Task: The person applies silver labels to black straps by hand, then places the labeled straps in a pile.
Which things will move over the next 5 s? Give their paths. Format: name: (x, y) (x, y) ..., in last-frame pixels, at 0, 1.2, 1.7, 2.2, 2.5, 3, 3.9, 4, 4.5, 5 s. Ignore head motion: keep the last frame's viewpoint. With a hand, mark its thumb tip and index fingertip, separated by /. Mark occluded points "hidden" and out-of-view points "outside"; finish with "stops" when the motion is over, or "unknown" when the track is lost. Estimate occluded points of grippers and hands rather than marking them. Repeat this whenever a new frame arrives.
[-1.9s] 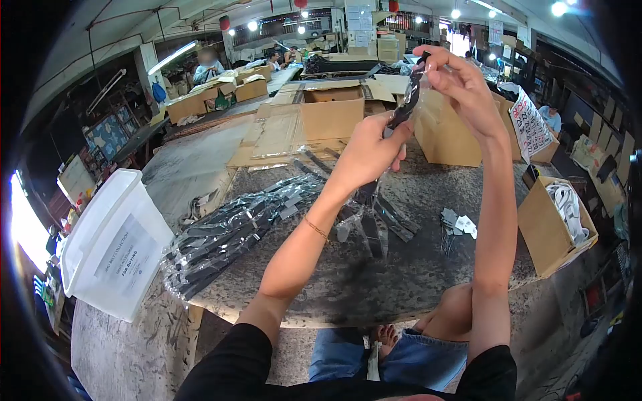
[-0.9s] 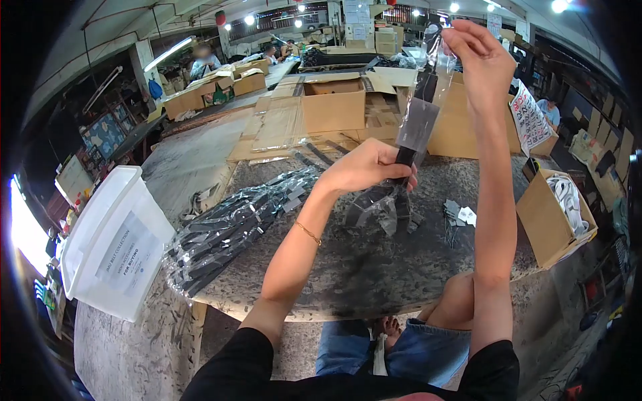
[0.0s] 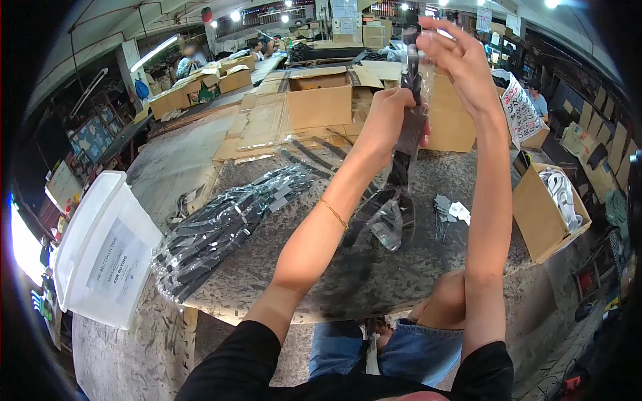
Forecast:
black suspender strap in clear plastic sleeve: (401, 166) (409, 164) (448, 200) (299, 221) (233, 211) hidden hidden hidden hidden hidden
black suspender strap in clear plastic sleeve: hidden hidden (357, 194) (357, 194) (357, 194) (357, 194) (372, 190) (381, 202) (384, 211) (381, 214)
left hand: (410, 99)/(423, 109) (410, 206)/(425, 165) (398, 306)/(403, 297) (215, 298)/(213, 290) (143, 230)/(136, 224) (284, 278)/(278, 266) (389, 221)/(393, 215) (395, 229)/(397, 223) (391, 263)/(397, 254) (392, 239)/(393, 228)
right hand: (423, 38)/(419, 25) (434, 22)/(429, 30) (460, 46)/(453, 44) (391, 124)/(392, 130) (317, 156)/(316, 159) (418, 218)/(418, 212) (462, 230)/(463, 229) (462, 226)/(463, 225) (463, 187)/(464, 187) (433, 221)/(430, 218)

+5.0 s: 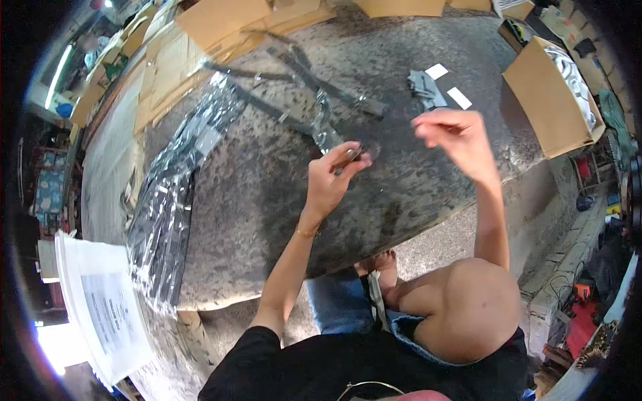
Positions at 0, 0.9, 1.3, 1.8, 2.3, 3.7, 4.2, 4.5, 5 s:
black suspender strap in clear plastic sleeve: (325, 135) (320, 146) (323, 144) (324, 164) (307, 137) (303, 139) (296, 143) (294, 143) (300, 147)
silver-gray hang tag: hidden (370, 175) (390, 173) (398, 184) (421, 141) (368, 183) (356, 200) (378, 136) (377, 159)
left hand: (358, 163)/(355, 144) (358, 178)/(357, 165) (350, 180)/(351, 171) (350, 176)/(338, 139) (370, 140)/(373, 143) (363, 141)/(369, 135) (362, 151)/(372, 146) (352, 132)/(356, 138) (363, 136)/(360, 147)
right hand: (423, 130)/(416, 124) (376, 161)/(373, 158) (382, 154)/(383, 148) (383, 141)/(383, 138) (424, 101)/(424, 99) (380, 146)/(374, 135) (408, 145)/(399, 141) (456, 114)/(448, 109) (382, 146)/(383, 138)

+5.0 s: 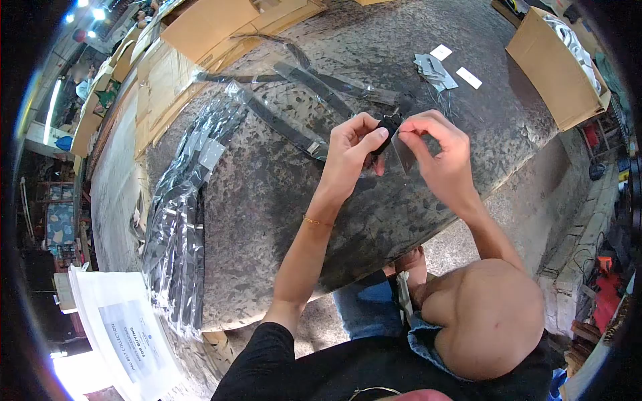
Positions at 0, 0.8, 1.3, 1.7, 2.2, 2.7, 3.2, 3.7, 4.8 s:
black suspender strap in clear plastic sleeve: (316, 149) (321, 153) (321, 153) (321, 153) (319, 153) (319, 153) (308, 150) (303, 151) (324, 156)
silver-gray hang tag: (403, 152) (409, 162) (412, 154) (412, 159) (413, 164) (411, 168) (401, 153) (394, 136) (424, 103)
left hand: (384, 128)/(382, 141) (394, 138)/(385, 143) (394, 137)/(380, 145) (395, 138)/(380, 145) (397, 143)/(382, 149) (396, 144)/(376, 148) (384, 135)/(365, 143) (380, 129)/(365, 138) (407, 161)/(404, 127)
right hand: (406, 137)/(406, 128) (407, 140)/(408, 134) (425, 139)/(417, 131) (414, 142)/(408, 110) (416, 144)/(417, 121) (405, 152)/(412, 139) (412, 145)/(415, 132) (406, 138)/(416, 107) (442, 96)/(440, 85)

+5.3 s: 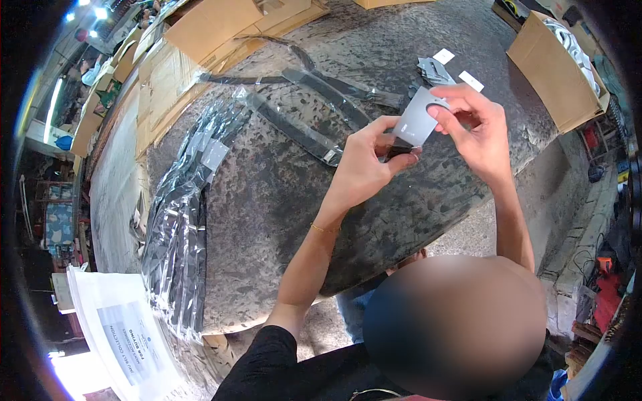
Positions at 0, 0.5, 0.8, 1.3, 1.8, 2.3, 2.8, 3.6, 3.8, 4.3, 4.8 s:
black suspender strap in clear plastic sleeve: (332, 157) (326, 157) (327, 158) (333, 148) (395, 144) (387, 180) (389, 186) (381, 192) (381, 191) (390, 176) (390, 173)
silver-gray hang tag: (418, 117) (400, 135) (406, 131) (433, 102) (420, 113) (408, 118) (415, 118) (398, 141) (396, 139) (411, 121) (412, 116)
left hand: (414, 159)/(410, 127) (409, 155)/(402, 128) (409, 150)/(402, 126) (410, 148)/(403, 135) (409, 148)/(405, 146) (409, 156)/(409, 148) (412, 169)/(408, 172) (406, 164)/(400, 166) (408, 161)/(403, 159) (400, 146)/(398, 147) (398, 145)/(395, 140)
right hand: (434, 110)/(434, 92) (415, 127)/(419, 117) (412, 132)/(420, 118) (440, 101)/(449, 103) (427, 105)/(436, 95) (419, 114)/(423, 98) (433, 104)/(433, 96) (416, 131)/(413, 125) (410, 137)/(410, 123) (426, 112)/(426, 99) (425, 109)/(428, 97)

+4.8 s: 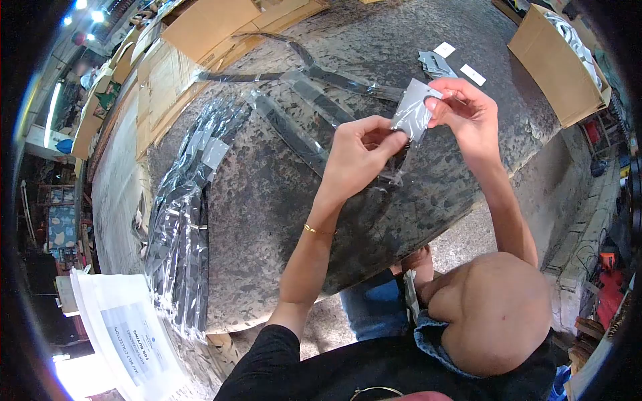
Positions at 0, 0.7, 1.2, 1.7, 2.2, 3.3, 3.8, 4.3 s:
black suspender strap in clear plastic sleeve: (392, 168) (391, 182) (386, 181) (385, 196) (391, 195) (400, 157) (400, 176) (387, 232)
silver-gray hang tag: (414, 110) (408, 121) (403, 134) (405, 173) (406, 169) (440, 130) (481, 91) (408, 193)
left hand: (400, 139)/(397, 135) (408, 162)/(407, 150) (404, 141)/(400, 146) (412, 143)/(410, 149) (409, 143)/(418, 143) (413, 164)/(414, 149) (387, 212)/(393, 192) (413, 168)/(423, 182)
right hand: (428, 103)/(430, 91) (423, 115)/(425, 100) (421, 121)/(419, 114) (420, 147)/(419, 151) (434, 119)/(433, 105) (491, 105)/(490, 93) (531, 49)/(524, 42) (477, 89)/(462, 81)

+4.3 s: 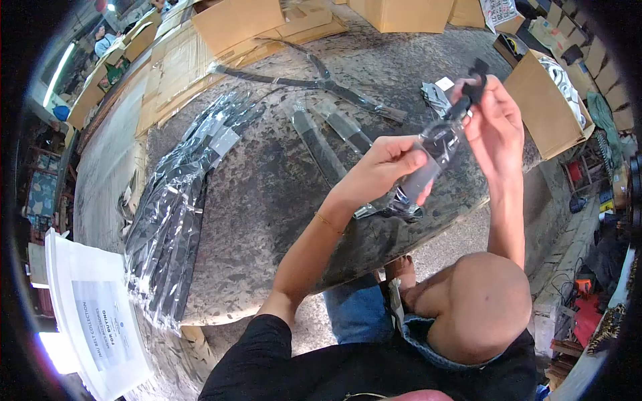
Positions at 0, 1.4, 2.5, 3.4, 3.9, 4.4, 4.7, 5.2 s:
black suspender strap in clear plastic sleeve: (404, 204) (401, 208) (405, 200) (410, 203) (418, 188) (438, 165) (435, 184) (425, 188)
silver-gray hang tag: (421, 175) (393, 174) (400, 175) (422, 174) (443, 153) (471, 120) (438, 162) (414, 175)
left hand: (429, 154)/(432, 170) (412, 154)/(389, 178) (418, 155)/(406, 181) (431, 174)/(428, 166) (425, 172)/(421, 165) (421, 154)/(420, 129) (428, 150)/(425, 126) (413, 153)/(418, 138)
right hand: (476, 103)/(467, 97) (433, 144)/(444, 142) (465, 116)/(463, 109) (460, 136)/(449, 124) (526, 121)/(474, 81) (531, 61)/(521, 52) (461, 89)/(452, 81) (422, 116)/(413, 109)

